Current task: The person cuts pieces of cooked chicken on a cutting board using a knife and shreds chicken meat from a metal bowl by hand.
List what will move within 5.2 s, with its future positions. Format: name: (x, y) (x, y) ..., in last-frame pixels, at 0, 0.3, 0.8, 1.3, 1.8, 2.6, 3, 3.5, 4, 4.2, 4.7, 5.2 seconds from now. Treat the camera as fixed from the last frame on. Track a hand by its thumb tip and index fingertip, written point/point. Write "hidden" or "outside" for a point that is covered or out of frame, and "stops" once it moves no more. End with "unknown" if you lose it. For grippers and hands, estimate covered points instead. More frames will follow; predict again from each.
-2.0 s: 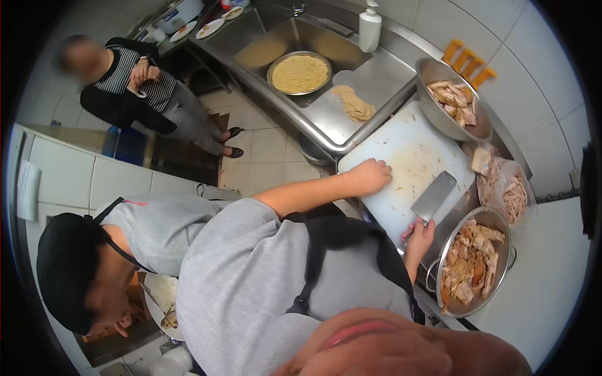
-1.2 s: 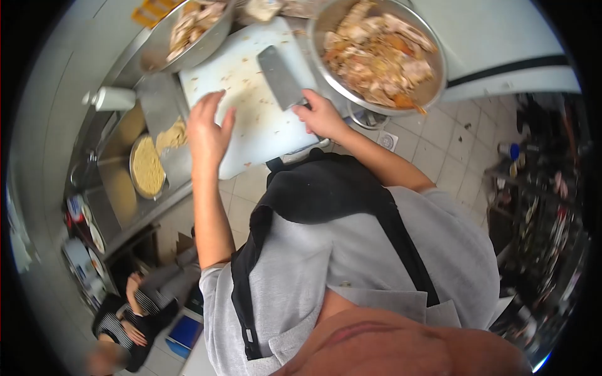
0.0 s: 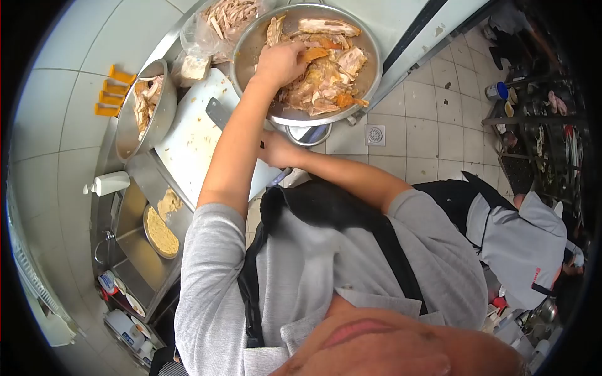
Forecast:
steel cleaver with black handle: (219, 115) (215, 110) (216, 109) (216, 113) (251, 145) (227, 134) (228, 133) (217, 146) (221, 148) (218, 152) (210, 137) (191, 161)
left hand: (300, 59)/(298, 53) (297, 49)/(284, 43) (300, 39)/(295, 33) (308, 35)/(292, 6) (249, 179)/(251, 96) (212, 192)/(200, 187) (212, 199)/(199, 198) stops
right hand: (247, 150)/(248, 134) (249, 150)/(252, 136) (249, 149)/(248, 132) (250, 150)/(248, 137) (250, 148)/(253, 144) (250, 146)/(250, 142) (251, 144)/(251, 138) (254, 166)/(246, 144) (263, 169)/(251, 149) (257, 171)/(247, 148) (251, 154)/(235, 135) (219, 232)/(202, 227)

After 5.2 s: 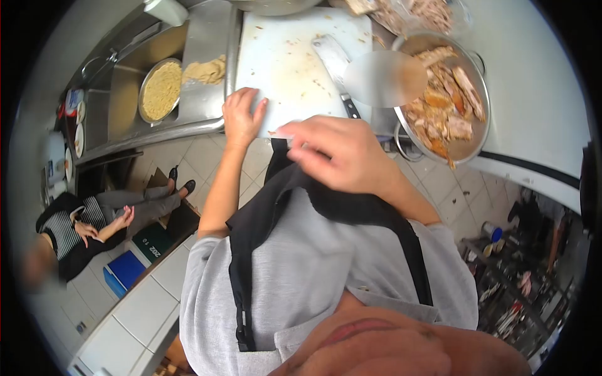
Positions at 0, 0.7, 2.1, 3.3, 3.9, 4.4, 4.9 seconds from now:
steel cleaver with black handle: (334, 64) (334, 64) (334, 63) (336, 51) (342, 55) (341, 54) (330, 48)
left hand: (265, 102)/(256, 93) (264, 102)/(256, 93) (262, 102)/(254, 94) (454, 81)/(456, 67) (427, 111)/(443, 106) (438, 105)/(442, 99) (458, 84)/(460, 83)
right hand: (302, 155)/(290, 135) (336, 144)/(336, 126) (353, 76)/(369, 74) (350, 123)/(358, 103) (355, 121)/(364, 107) (356, 119)/(364, 109) (352, 114)/(354, 105)

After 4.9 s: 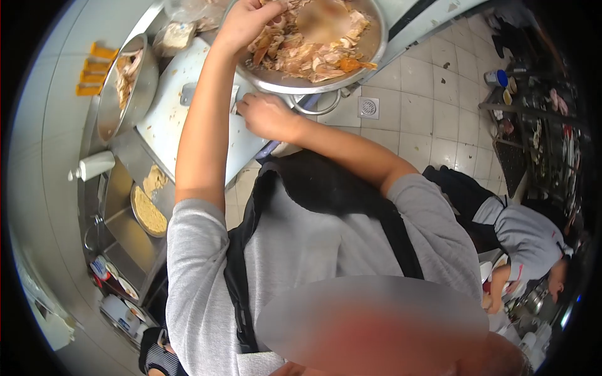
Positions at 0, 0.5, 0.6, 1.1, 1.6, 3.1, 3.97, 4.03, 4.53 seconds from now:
steel cleaver with black handle: (190, 95) (211, 104) (211, 105) (211, 122) (193, 157) (186, 167) (185, 163) (186, 162) (204, 119)
small pale piece of cooked chicken: (279, 8) (193, 129) (193, 140) (196, 144) (196, 152) (197, 131) stops
left hand: (281, 8)/(285, 4) (188, 136)/(191, 135) (194, 146)/(193, 147) (194, 162)/(184, 154) (196, 163)/(188, 159) (188, 166)/(184, 165) (188, 166)/(186, 165) (188, 166)/(186, 165) (186, 164)/(183, 153)
right hand: (251, 119)/(246, 111) (248, 123)/(249, 110) (247, 124)/(250, 112) (242, 136)/(236, 118) (226, 155)/(199, 147) (224, 161)/(191, 162) (224, 156)/(192, 158) (223, 155)/(191, 156) (229, 129)/(210, 109)

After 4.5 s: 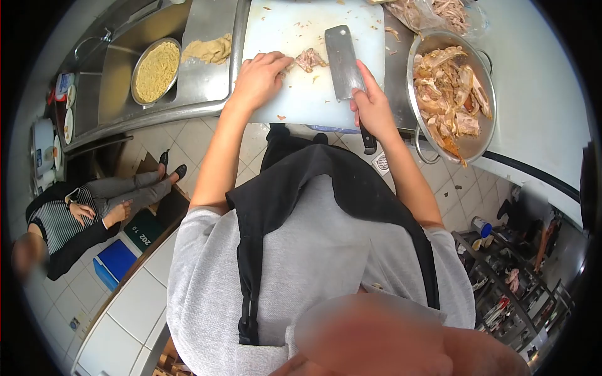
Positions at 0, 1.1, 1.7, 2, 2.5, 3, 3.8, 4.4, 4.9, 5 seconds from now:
small pale piece of cooked chicken: (309, 60) (309, 60) (299, 61) (283, 63) (296, 60) (301, 70) hidden hidden hidden hidden
left hand: (277, 72)/(287, 61) outside (300, 67)/(295, 59) (287, 73)/(277, 60) (297, 72)/(289, 56) (297, 82)/(290, 69) (322, 44)/(313, 26) (305, 78)/(296, 73) (295, 75)/(293, 74) (294, 71)/(293, 71)

